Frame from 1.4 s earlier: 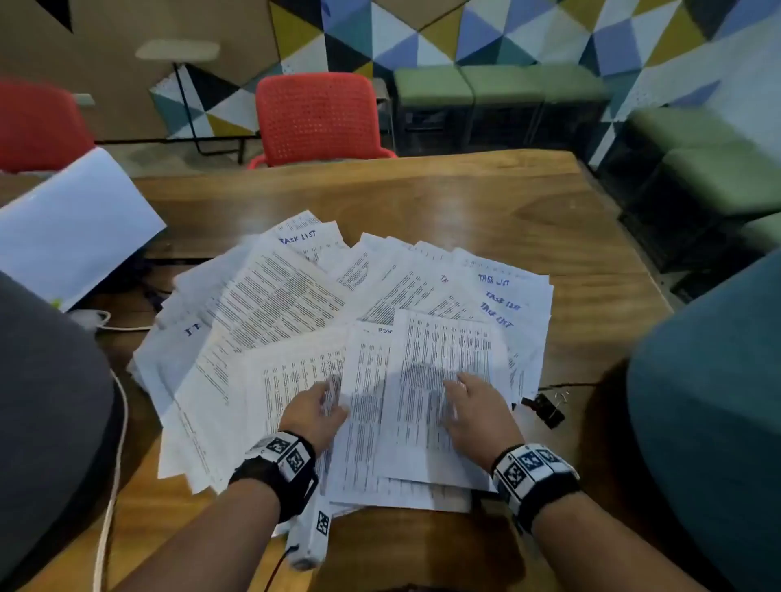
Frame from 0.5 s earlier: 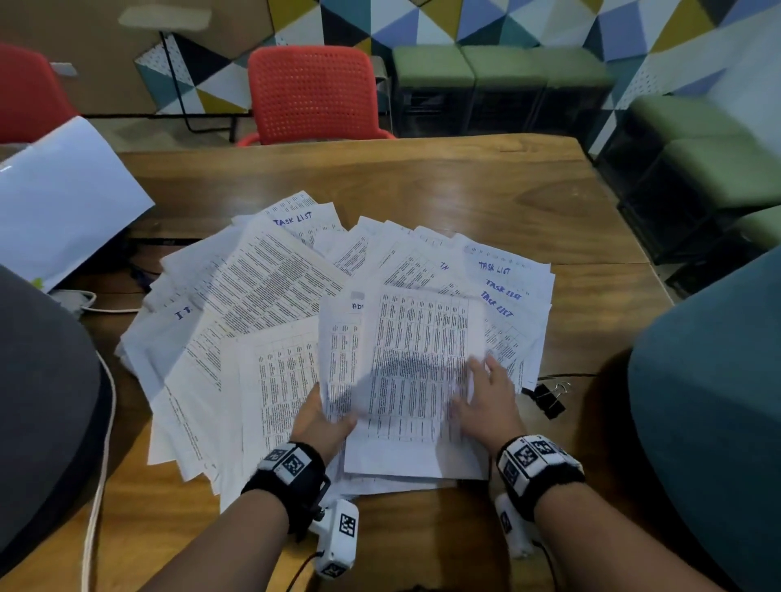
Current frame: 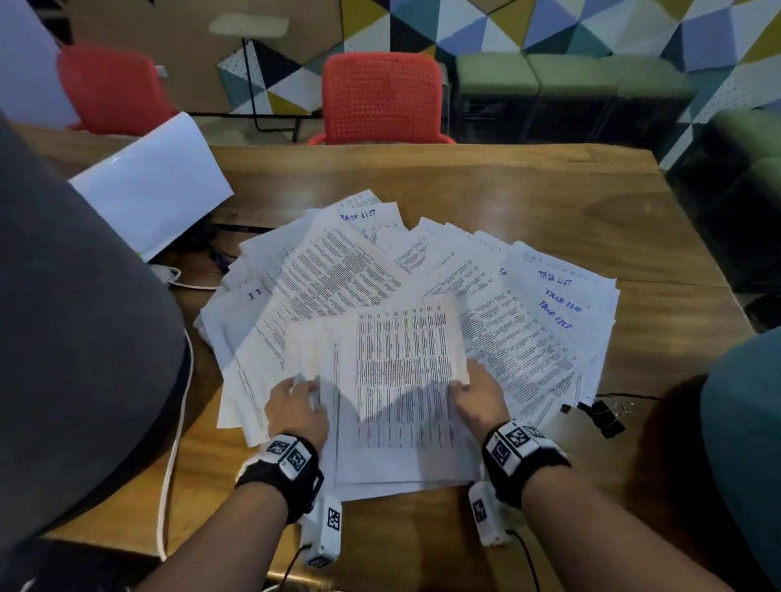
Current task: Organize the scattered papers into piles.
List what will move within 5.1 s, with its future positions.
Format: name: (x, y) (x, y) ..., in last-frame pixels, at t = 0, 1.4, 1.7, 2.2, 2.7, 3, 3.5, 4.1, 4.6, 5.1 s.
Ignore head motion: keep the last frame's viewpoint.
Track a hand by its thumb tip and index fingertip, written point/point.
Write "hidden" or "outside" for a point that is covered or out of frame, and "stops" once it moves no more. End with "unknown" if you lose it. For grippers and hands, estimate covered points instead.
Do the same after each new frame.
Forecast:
bunch of printed table sheets: (400, 388) (391, 342) (388, 342) (314, 405) (366, 390) (360, 377) (301, 403) (294, 413) (256, 388) (256, 388)
bunch of sheets headed TASK LIST: (519, 348) (519, 348) (519, 348) (519, 348) (519, 348) (519, 348) (519, 348) (519, 348) (519, 348) (551, 329)
left hand: (320, 403)/(317, 387) (335, 373)/(331, 348) (326, 378)/(325, 360) (239, 433)/(237, 414) (294, 406)/(291, 381) (287, 393)/(284, 379) (237, 435)/(248, 425) (245, 418)/(244, 383) (346, 369)/(346, 356) (377, 327)/(366, 319)
right hand: (456, 381)/(452, 367) (446, 376)/(450, 352) (442, 384)/(442, 363) (414, 426)/(384, 391) (439, 418)/(416, 375) (426, 385)/(417, 373) (360, 413)/(359, 418) (380, 408)/(377, 405) (477, 384)/(477, 369) (466, 360)/(480, 327)

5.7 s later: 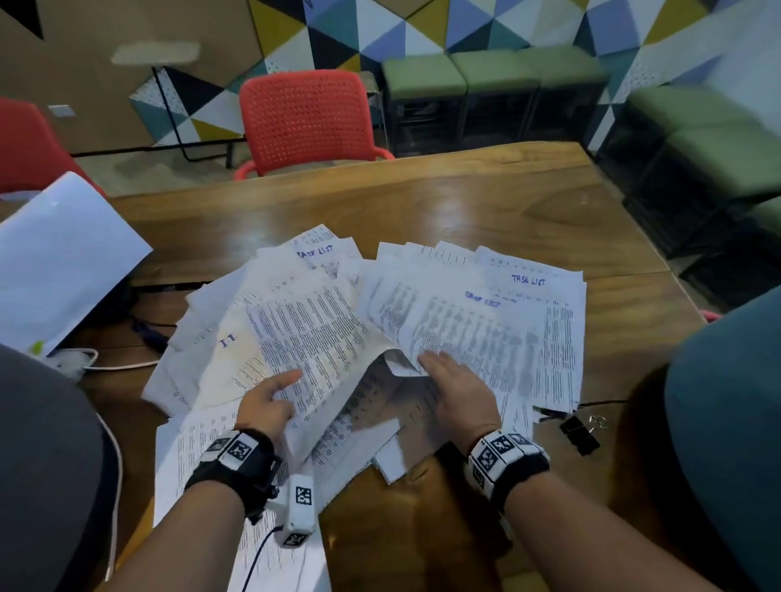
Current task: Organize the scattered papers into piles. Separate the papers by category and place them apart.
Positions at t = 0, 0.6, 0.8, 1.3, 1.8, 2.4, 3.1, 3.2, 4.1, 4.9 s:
bunch of sheets headed TASK LIST: (464, 342) (410, 360) (407, 399) (404, 398) (382, 370) (347, 329) (373, 350) (374, 347) (283, 461) (250, 505)
left hand: (286, 418)/(302, 372) (303, 395)/(316, 416) (292, 391)/(321, 422) (322, 416)/(299, 386) (312, 405)/(303, 371) (291, 377)/(286, 349) (320, 376)/(301, 331) (323, 374)/(300, 326) (203, 495)/(192, 490) (169, 532)/(146, 506)
right hand: (443, 389)/(419, 355) (415, 431)/(380, 401) (408, 467)/(377, 431) (469, 408)/(472, 372) (452, 394)/(487, 347) (445, 403)/(424, 320) (441, 361)/(447, 318) (441, 357)/(446, 312) (338, 454)/(321, 422) (312, 511)/(310, 461)

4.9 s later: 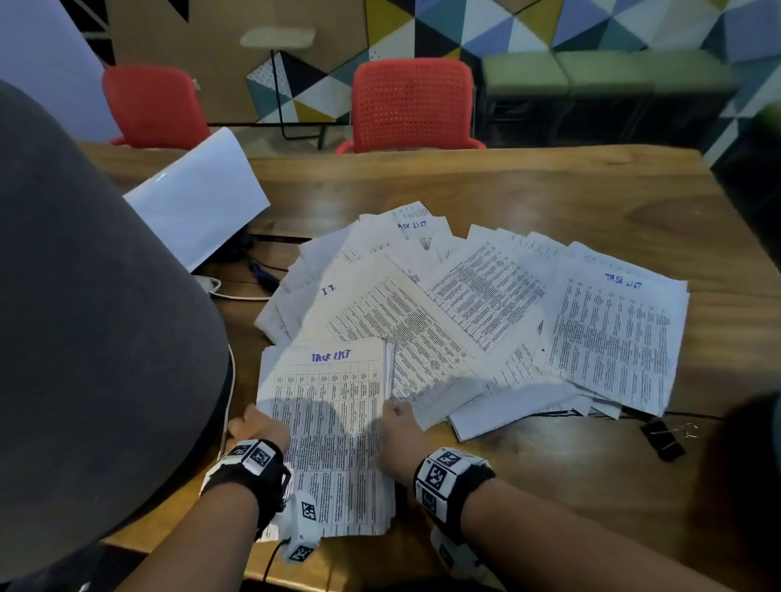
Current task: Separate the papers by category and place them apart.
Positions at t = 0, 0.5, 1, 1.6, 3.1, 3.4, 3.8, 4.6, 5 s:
bunch of sheets headed TASK LIST: (330, 433) (333, 419) (301, 400) (301, 400) (301, 400) (301, 400) (301, 400) hidden hidden
bunch of sheets headed TASK LIST: (614, 332) (614, 332) (607, 329) (606, 318) (501, 285) (505, 304) (509, 294) (329, 442) (331, 442)
left hand: (270, 433)/(252, 410) (341, 391)/(333, 363) (462, 368)/(459, 324) (460, 382)/(470, 335) (448, 298)/(420, 276) (443, 318)/(431, 282) (430, 310)/(434, 297) (265, 444)/(259, 433) (267, 450)/(254, 439)
right hand: (389, 446)/(390, 405) (461, 387)/(453, 370) (624, 369)/(624, 348) (661, 348)/(657, 340) (554, 319)/(565, 287) (552, 329)/(568, 291) (561, 318)/(560, 293) (387, 417)/(376, 401) (394, 430)/(376, 395)

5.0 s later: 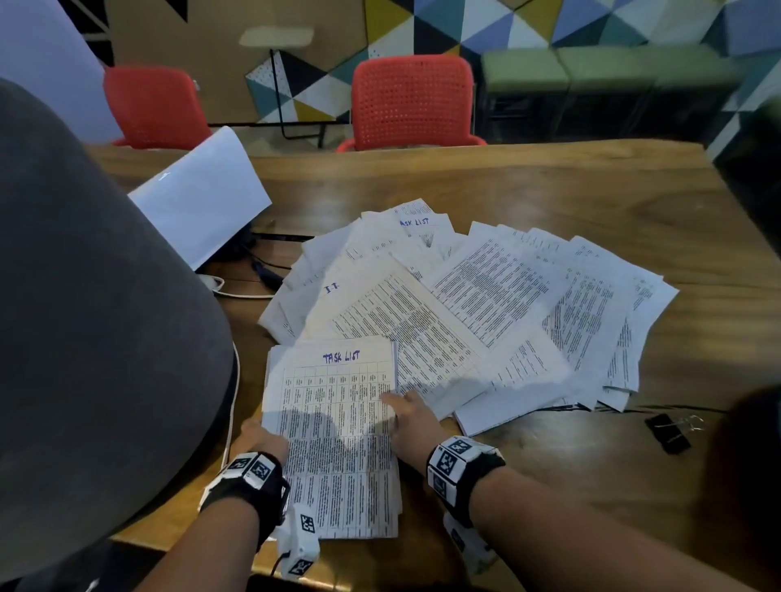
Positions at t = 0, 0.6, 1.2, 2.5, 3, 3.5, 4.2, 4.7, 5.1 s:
bunch of sheets headed TASK LIST: (336, 437) (335, 403) (326, 380) stops
bunch of sheets headed H.R.: (586, 317) (586, 317) (577, 318) (580, 226) (517, 235) (483, 254) (479, 284) (478, 281) (399, 279)
left hand: (272, 446)/(259, 435) (363, 386)/(361, 354) (428, 374)/(445, 322) (431, 370)/(455, 323) (480, 290)/(443, 264) (450, 276)/(441, 262) (444, 307)/(437, 285) (432, 286)/(432, 273) (341, 289)/(336, 275)
right hand: (398, 425)/(380, 391) (474, 372)/(463, 357) (588, 346)/(615, 330) (675, 266)/(669, 259) (615, 243)/(618, 237) (575, 275)/(583, 252) (551, 308)/(549, 289) (554, 298)/(553, 290) (466, 312)/(466, 294)

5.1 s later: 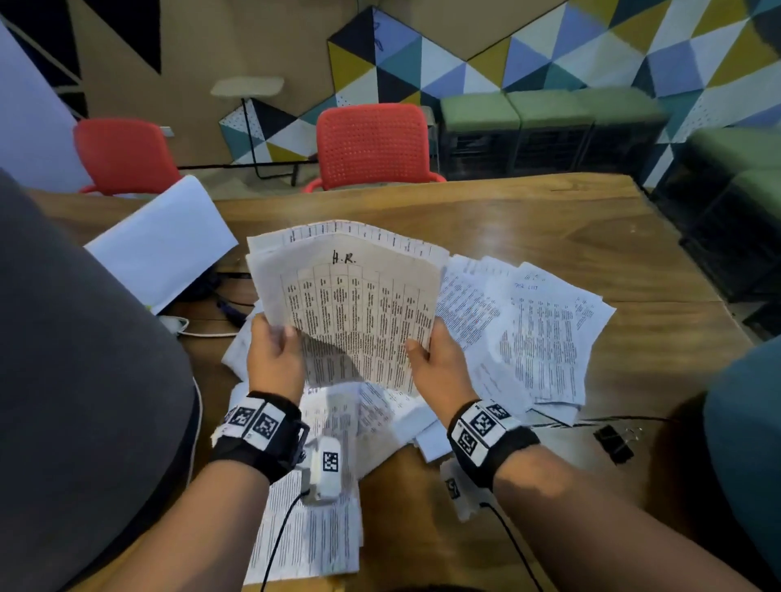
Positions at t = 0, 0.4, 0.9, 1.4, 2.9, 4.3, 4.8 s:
bunch of sheets headed H.R.: (351, 311) (287, 373) (295, 464) (298, 471) (267, 414) stops
loose bunch of printed sheets: (547, 339) (547, 339) (547, 339) (547, 339) (547, 339) (541, 261) (503, 270)
left hand: (291, 325)/(286, 312) (243, 409)/(234, 391) (217, 469)/(221, 450) (222, 490)/(207, 465) (384, 398)/(376, 363) (424, 384)/(416, 344) (459, 334)/(426, 313)
right hand: (411, 339)/(410, 322) (345, 396)/(351, 381) (336, 458)/(335, 434) (352, 473)/(364, 436) (501, 393)/(490, 385) (625, 289)/(614, 284) (628, 239)/(621, 236)

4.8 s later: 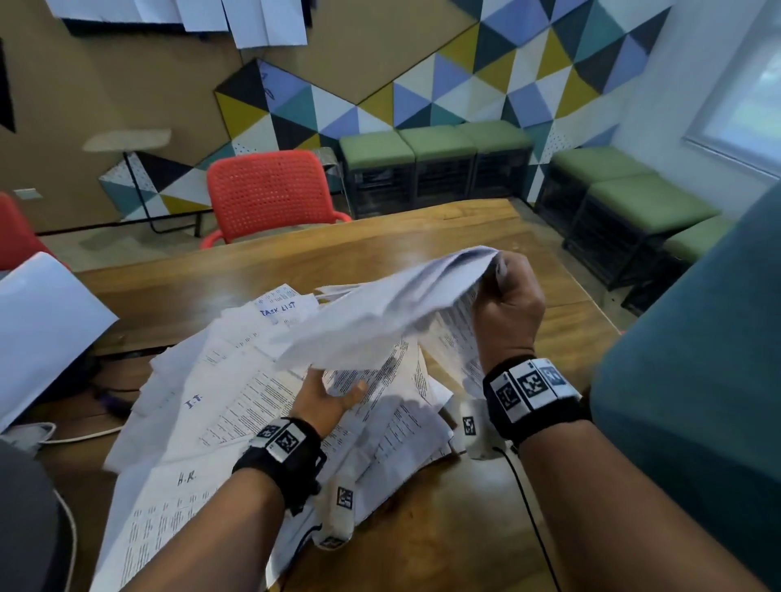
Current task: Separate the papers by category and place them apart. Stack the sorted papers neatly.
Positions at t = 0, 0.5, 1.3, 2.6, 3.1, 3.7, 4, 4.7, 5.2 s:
loose bunch of printed sheets: (397, 311) (391, 306) (354, 403) (386, 453) stops
single printed sheet: hidden hidden (510, 275) (510, 275) (510, 275) (510, 275) (510, 275) (496, 284) (471, 331)
bunch of blank white sheets: hidden hidden (441, 322) (443, 318) (467, 322) (382, 366) (387, 371) (389, 368) (345, 381)
few blank white sheets: hidden hidden (509, 331) (509, 331) (509, 331) (509, 331) (490, 338) (490, 349) (514, 405)
left hand: (365, 383)/(333, 365) (304, 348)/(304, 358) (305, 421)/(257, 378) (363, 435)/(359, 376) (363, 435)/(359, 376) (356, 353)/(324, 359) (346, 392)/(312, 361) (347, 392)/(323, 361) (283, 400)/(263, 376)
right hand: (488, 274)/(482, 272) (447, 275)/(450, 265) (448, 380)/(447, 367) (430, 381)/(439, 352) (462, 361)/(452, 339) (402, 347)/(400, 354) (469, 334)/(477, 318) (446, 329)/(466, 305) (439, 367)/(439, 359)

